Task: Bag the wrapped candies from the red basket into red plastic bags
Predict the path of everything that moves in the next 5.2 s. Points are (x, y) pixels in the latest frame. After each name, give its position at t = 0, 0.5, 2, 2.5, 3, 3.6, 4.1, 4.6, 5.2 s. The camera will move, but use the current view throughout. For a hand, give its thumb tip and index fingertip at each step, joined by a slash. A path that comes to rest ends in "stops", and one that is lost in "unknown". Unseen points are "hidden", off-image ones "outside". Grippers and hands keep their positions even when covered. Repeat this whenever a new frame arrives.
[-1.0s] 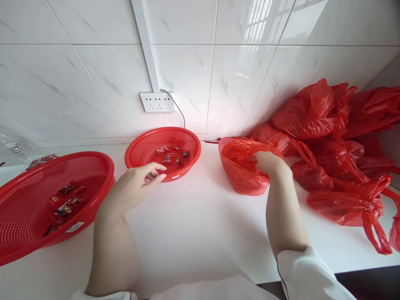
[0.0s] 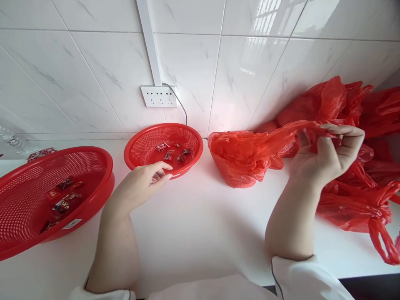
red plastic bag: (275, 143) (222, 185) (202, 243) (197, 205) (186, 206) (181, 208) stops
red perforated plastic basket: (164, 150) (164, 150) (164, 150) (164, 150) (164, 150) (164, 150) (165, 152) (171, 142) (181, 139)
red candy packet with black and white label: (168, 155) (168, 155) (168, 155) (168, 155) (168, 155) (168, 155) (168, 155) (168, 155) (188, 173)
left hand: (172, 175)/(173, 172) (207, 182)/(212, 172) (189, 220)/(182, 236) (189, 208)/(189, 194) (159, 212)/(164, 203) (168, 219)/(175, 195) (162, 176)/(164, 179) (169, 184)/(169, 179) (177, 189)/(177, 181)
right hand: (319, 140)/(333, 138) (199, 235)/(191, 236) (273, 190)/(257, 198) (206, 187)/(215, 195) (216, 200)/(210, 197) (202, 213)/(191, 189) (193, 194)/(184, 182) (202, 166)/(200, 166) (185, 179)/(186, 176)

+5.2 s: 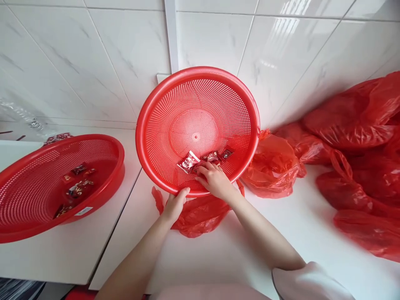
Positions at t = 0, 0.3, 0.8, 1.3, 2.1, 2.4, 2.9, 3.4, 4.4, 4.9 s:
red perforated plastic basket: (197, 133) (186, 127) (174, 126) (172, 125) (208, 136) (206, 138) (188, 130) (176, 127) (189, 130) (191, 130)
red candy packet with black and white label: (200, 170) (205, 162) (203, 163) (203, 185) (205, 206) stops
red and white candy packet: (189, 162) (189, 162) (189, 162) (189, 162) (193, 166) (194, 176) (199, 168) (188, 205) stops
left hand: (188, 186)/(188, 178) (182, 182)/(180, 170) (178, 180)/(173, 167) (177, 178)/(173, 167) (191, 189)/(191, 178) (190, 187)/(191, 178) (183, 181)/(182, 173) (179, 179)/(180, 172) (184, 182)/(183, 170) (185, 183)/(186, 176)
right hand: (197, 177)/(197, 173) (201, 169)/(206, 157) (206, 162)/(205, 153) (204, 184)/(197, 177) (190, 179)/(194, 161) (189, 179)/(187, 171) (200, 165)/(197, 162) (202, 176)/(201, 178) (202, 172)/(198, 160) (203, 170)/(200, 162)

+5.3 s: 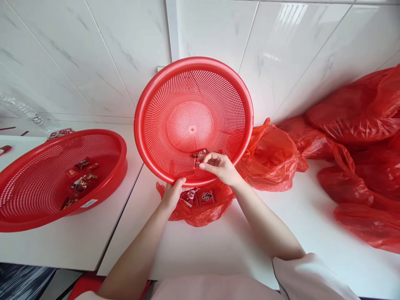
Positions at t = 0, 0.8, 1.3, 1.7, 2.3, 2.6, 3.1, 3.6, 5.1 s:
red perforated plastic basket: (194, 124) (201, 123) (203, 130) (187, 126) (191, 126) (190, 126) (190, 125) (199, 125) (179, 130)
dark brown patterned candy packet: (199, 155) (204, 157) (200, 173) (200, 164) (209, 160) (211, 156) (209, 174) (215, 204) (215, 204)
small red wrapped candy: (201, 165) (200, 193) (200, 193) (200, 193) (200, 193) (200, 193) (200, 193) hidden hidden
small dark red candy packet: (222, 161) (222, 161) (222, 161) (222, 161) (222, 161) (222, 161) (222, 161) (209, 165) (198, 196)
left hand: (186, 176)/(183, 166) (188, 179)/(190, 175) (190, 180)/(192, 172) (183, 175)/(187, 168) (185, 176)/(188, 167) (185, 176)/(186, 166) (184, 176)/(186, 168) (187, 178)/(190, 174) (176, 172)/(182, 172)
right hand: (201, 168)/(206, 165) (208, 163)/(203, 158) (195, 186)/(195, 174) (200, 169)/(194, 172) (209, 154)/(200, 160) (207, 158)/(207, 159) (210, 184)/(204, 176) (208, 165)/(205, 162) (214, 167)/(211, 156)

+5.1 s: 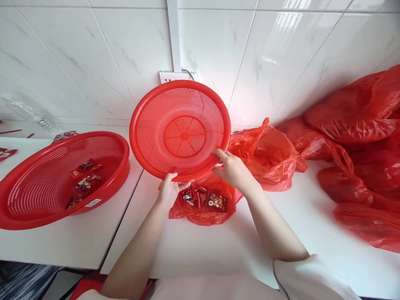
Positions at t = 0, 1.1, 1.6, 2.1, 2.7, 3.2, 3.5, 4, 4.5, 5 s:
red plastic bag: (205, 203) (205, 203) (205, 203) (205, 203) (200, 211) (213, 214) (231, 220) (226, 204) (229, 200) (217, 201)
red perforated plastic basket: (181, 132) (227, 80) (122, 145) (50, 220) (56, 186) stops
red perforated plastic basket: (64, 179) (127, 148) (159, 145) (185, 142) stops
left hand: (178, 172)/(183, 172) (151, 173)/(138, 165) unknown
right hand: (215, 167)/(211, 156) (248, 142)/(260, 132) (202, 176)/(207, 162) (114, 218)/(121, 194) (204, 189)/(203, 183) (253, 174)/(248, 166) (280, 156)/(283, 149) (255, 181)/(254, 150) (270, 157)/(268, 161) (209, 176)/(205, 145)

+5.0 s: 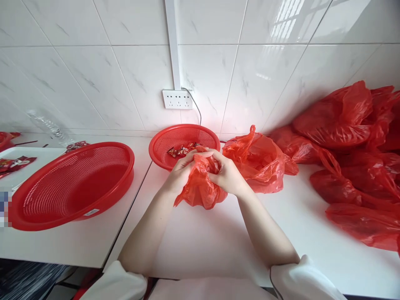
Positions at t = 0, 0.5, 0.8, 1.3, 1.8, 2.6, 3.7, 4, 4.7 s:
red plastic bag: (203, 183) (209, 179) (213, 184) (208, 188) (204, 190) (189, 179) (191, 180) (194, 180) (197, 182)
left hand: (202, 159)/(211, 154) (191, 151)/(209, 150) (213, 168)/(220, 170) (203, 161)/(206, 167) (211, 169)/(218, 185) (188, 153)/(200, 157) (197, 174)/(201, 163) (200, 171)/(202, 168) (202, 180)/(204, 173)
right hand: (203, 173)/(199, 148) (207, 166)/(212, 172) (215, 154)/(215, 153) (216, 154)/(216, 159) (208, 169)/(199, 163) (211, 174)/(220, 182) (204, 175)/(197, 161) (207, 171)/(199, 166) (204, 177)/(198, 164)

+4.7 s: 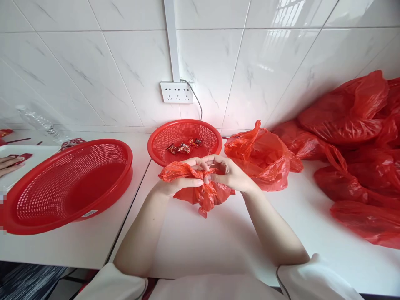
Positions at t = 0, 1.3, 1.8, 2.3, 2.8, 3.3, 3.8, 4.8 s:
red plastic bag: (204, 190) (212, 191) (204, 195) (202, 199) (215, 186) (213, 196) (217, 202) (356, 210)
left hand: (205, 182)/(207, 173) (208, 175)/(211, 172) (202, 175)/(202, 174) (205, 181)/(209, 179) (192, 166)/(195, 183) (188, 178)/(193, 186) (194, 177)/(198, 174) (200, 179)/(202, 177)
right hand: (207, 177)/(201, 164) (219, 159)/(217, 156) (222, 168)/(219, 171) (225, 158)/(218, 184) (227, 155)/(232, 167) (237, 171)/(243, 179) (216, 205)/(212, 187) unknown

